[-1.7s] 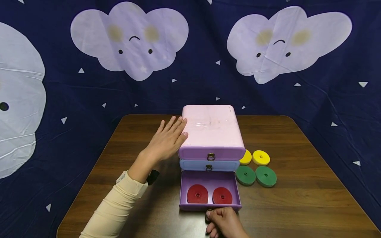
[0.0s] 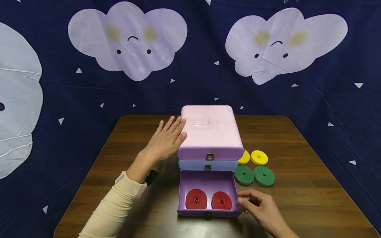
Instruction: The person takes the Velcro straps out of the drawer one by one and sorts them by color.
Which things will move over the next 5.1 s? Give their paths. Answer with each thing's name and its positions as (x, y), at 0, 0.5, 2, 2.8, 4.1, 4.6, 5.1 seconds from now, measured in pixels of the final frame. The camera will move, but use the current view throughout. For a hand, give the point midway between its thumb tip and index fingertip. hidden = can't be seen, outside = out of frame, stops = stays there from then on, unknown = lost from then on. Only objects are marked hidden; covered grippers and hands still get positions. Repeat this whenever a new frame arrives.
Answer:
smaller red Velcro roll: (221, 202) (221, 202) (227, 199) (226, 198) (245, 191) (255, 190) (254, 192)
right hand: (237, 199) (236, 188) (221, 203) (215, 202) (237, 193) (249, 191) (249, 191)

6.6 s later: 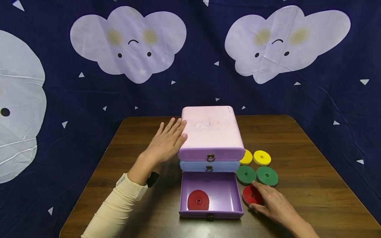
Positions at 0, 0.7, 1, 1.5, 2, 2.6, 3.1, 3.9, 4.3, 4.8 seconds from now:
larger red Velcro roll: (198, 201) (198, 201) (198, 201) (198, 201) (198, 201) (198, 201) (197, 201) (196, 200) (201, 199) (210, 193)
right hand: (252, 194) (245, 192) (235, 192) (220, 193) (208, 196) (200, 200) (199, 202) (195, 203) (200, 198) (209, 194)

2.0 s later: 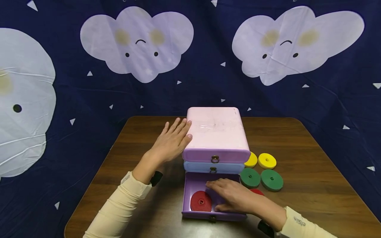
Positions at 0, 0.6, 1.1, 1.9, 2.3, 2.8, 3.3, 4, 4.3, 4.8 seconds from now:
larger red Velcro roll: (201, 202) (201, 202) (200, 202) (199, 201) (204, 200) (213, 195) (228, 193) (260, 192) (273, 192) (284, 199)
right hand: (211, 197) (203, 201) (202, 203) (198, 204) (203, 199) (212, 196) (227, 194) (258, 192) (273, 193) (284, 199)

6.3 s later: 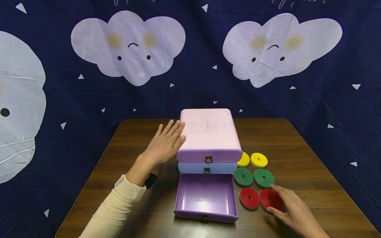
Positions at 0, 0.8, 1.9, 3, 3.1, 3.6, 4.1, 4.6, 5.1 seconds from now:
purple bottom drawer: (206, 197) (206, 197) (206, 197) (208, 195) (208, 194) (207, 187) (207, 182) (207, 178) (207, 177)
right hand: (269, 199) (235, 216) (209, 228) (205, 224) (205, 222) (205, 208) (205, 197) (205, 190) (205, 187)

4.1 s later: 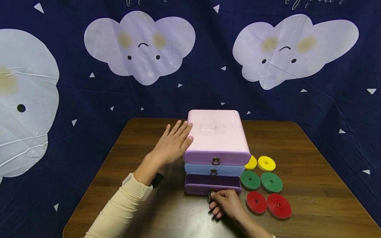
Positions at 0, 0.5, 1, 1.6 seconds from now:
right hand: (210, 199) (211, 191) (211, 188) (212, 187)

